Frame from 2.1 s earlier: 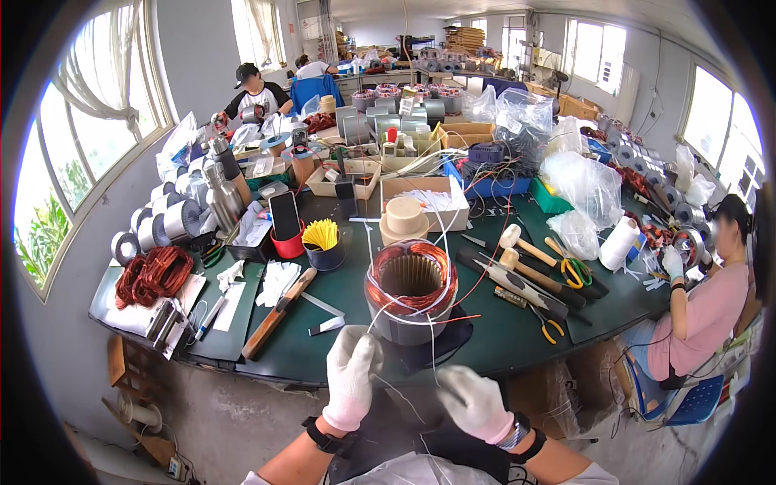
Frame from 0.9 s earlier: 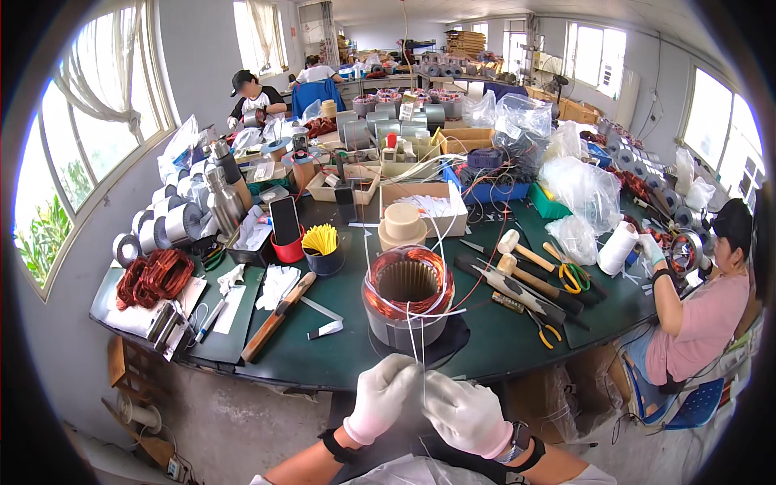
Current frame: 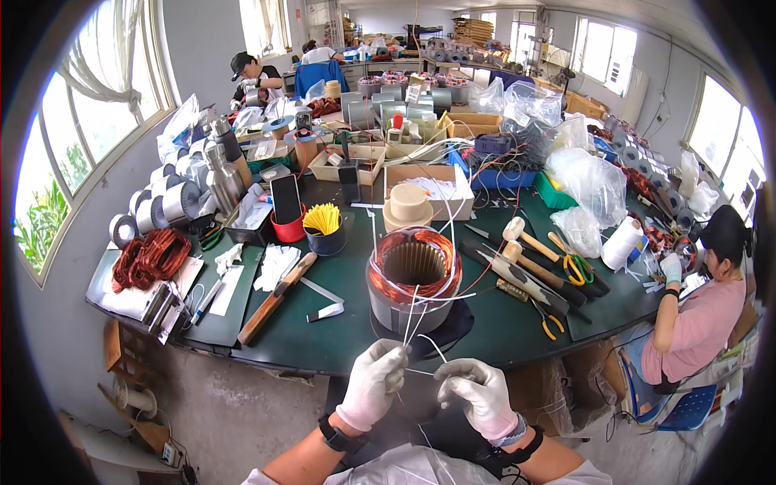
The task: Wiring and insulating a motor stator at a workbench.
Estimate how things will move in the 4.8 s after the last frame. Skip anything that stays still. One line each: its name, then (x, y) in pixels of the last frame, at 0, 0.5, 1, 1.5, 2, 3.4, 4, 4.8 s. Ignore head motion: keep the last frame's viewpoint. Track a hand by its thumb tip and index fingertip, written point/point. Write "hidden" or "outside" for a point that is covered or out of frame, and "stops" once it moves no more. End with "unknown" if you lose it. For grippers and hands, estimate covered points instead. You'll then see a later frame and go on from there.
white lacing string: (415, 358) (414, 353) (419, 356) (418, 358) (420, 393) (455, 355) (438, 344) (437, 335)
left hand: (397, 349)/(404, 351) (407, 354)/(417, 351) (412, 369)/(416, 363) (418, 371)/(418, 372) (416, 406)/(424, 413) (426, 313)/(423, 275) (425, 310)/(417, 293) (418, 308)/(413, 302)
right hand: (452, 380)/(441, 372) (437, 383)/(428, 380) (427, 365)/(432, 362) (427, 384)/(436, 378) (421, 433)/(428, 427) (468, 402)/(468, 369) (449, 307)/(445, 296) (445, 307)/(446, 295)

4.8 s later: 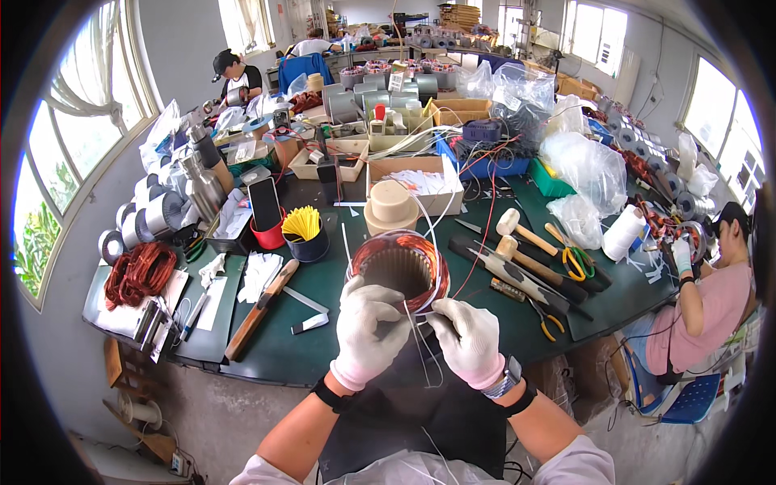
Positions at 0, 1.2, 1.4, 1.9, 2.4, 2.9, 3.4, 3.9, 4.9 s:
left hand: (404, 319)/(396, 315) (410, 317)/(400, 316) (406, 315)/(397, 315) (409, 315)/(398, 313) (429, 321)/(405, 310) (421, 325)/(402, 310) (404, 321)/(404, 315) (402, 319)/(401, 316) (389, 324)/(388, 325)
right hand: (432, 319)/(432, 306) (483, 215)/(475, 217) (468, 191)/(459, 184) (476, 283)/(465, 272) (458, 310)/(450, 295) (462, 299)/(452, 284) (430, 315)/(420, 299) (439, 323)/(457, 262) (432, 310)/(440, 251)

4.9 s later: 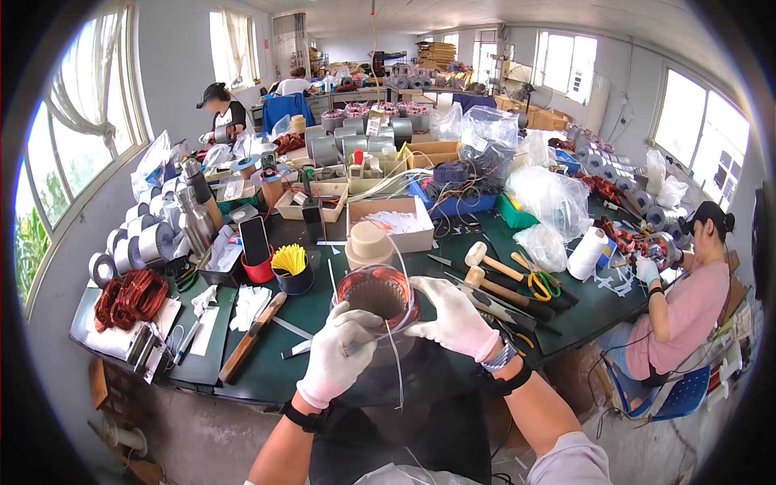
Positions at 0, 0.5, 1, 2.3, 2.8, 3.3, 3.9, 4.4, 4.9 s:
white lacing string: (396, 361) (395, 360) (397, 364) (428, 398) (420, 374) (411, 351) (414, 348) (433, 344) (402, 356)
motor stator with copper windings: (376, 309) (377, 311) (377, 312) (377, 312) (374, 308) (375, 309) (376, 313) (387, 327) (376, 304)
left hand: (370, 344)/(369, 344) (371, 343)/(369, 339) (384, 341)/(385, 335) (385, 337)/(387, 336) (390, 343)/(390, 337) (402, 347)/(404, 337) (390, 358)/(391, 336) (411, 379)/(415, 372) (394, 357)/(393, 321)
right hand: (408, 331)/(412, 280) (409, 337)/(401, 325) (405, 337)/(398, 329) (470, 443)/(468, 421) (410, 345)/(402, 347) (434, 335)/(429, 363) (466, 317)/(464, 348) (476, 300)/(477, 331) (432, 342)/(424, 372)

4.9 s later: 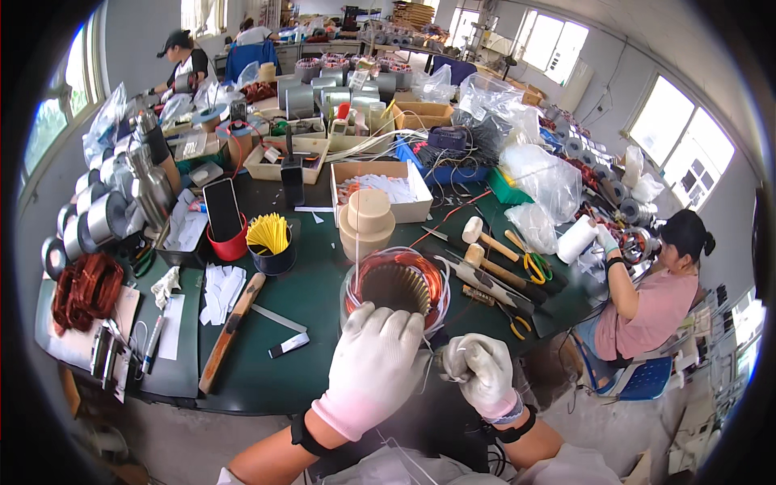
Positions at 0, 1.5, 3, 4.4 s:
white lacing string: (432, 358) (408, 330) (419, 367) (427, 374)
left hand: (417, 357)/(420, 320) (388, 332)/(399, 312) (392, 335)/(404, 312) (388, 332)/(400, 263)
right hand: (469, 344)/(455, 373) (436, 330)/(435, 313) (446, 311)/(472, 269) (433, 338)/(435, 306)

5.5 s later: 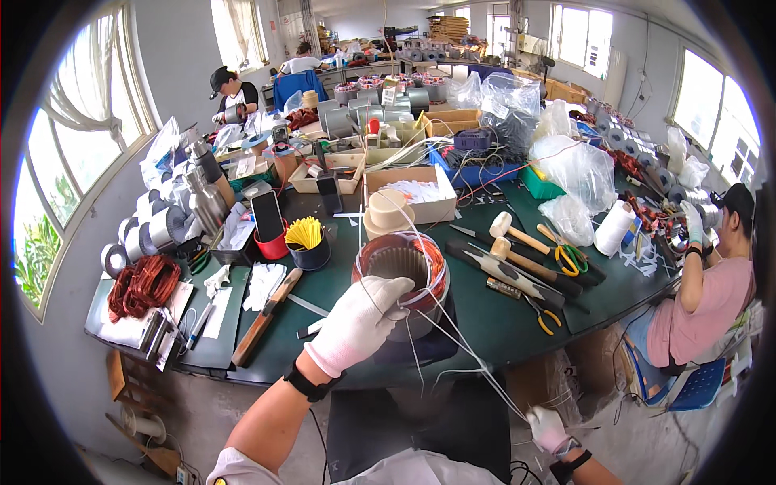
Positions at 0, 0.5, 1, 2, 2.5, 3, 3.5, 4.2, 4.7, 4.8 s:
white lacing string: (467, 352) (472, 343) (486, 338) (492, 367) (452, 350) (439, 324) (421, 342) (424, 346) (420, 340) (419, 340)
left hand: (400, 313)/(409, 284) (401, 313)/(410, 288) (403, 314)/(413, 289) (404, 316)/(415, 291) (402, 315)/(415, 288) (404, 315)/(421, 291) (404, 319)/(417, 294) (417, 317)/(419, 303) (367, 328)/(358, 300) (374, 329)/(361, 299)
right hand: (537, 425)/(536, 425) (500, 391)/(495, 385) (595, 451)/(593, 453) (557, 424)/(555, 425) (557, 360)/(554, 355) (447, 338)/(431, 333) (460, 319)/(449, 347) (443, 327)/(438, 356) (447, 333)/(435, 355) (447, 332)/(441, 358)

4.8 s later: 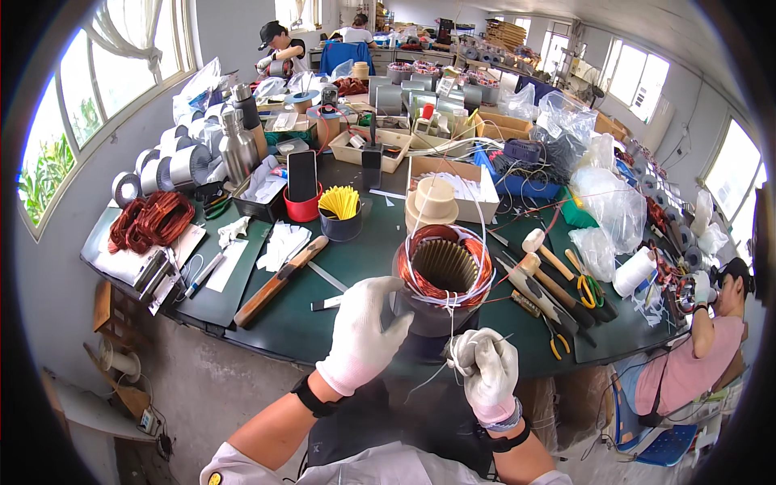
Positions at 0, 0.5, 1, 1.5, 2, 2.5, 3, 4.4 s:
left hand: (402, 318)/(397, 285) (409, 311)/(409, 284) (417, 311)/(421, 286) (452, 308)/(456, 300) (428, 306)/(433, 299) (443, 307)/(443, 305) (399, 296)/(392, 291) (457, 313)/(460, 305)

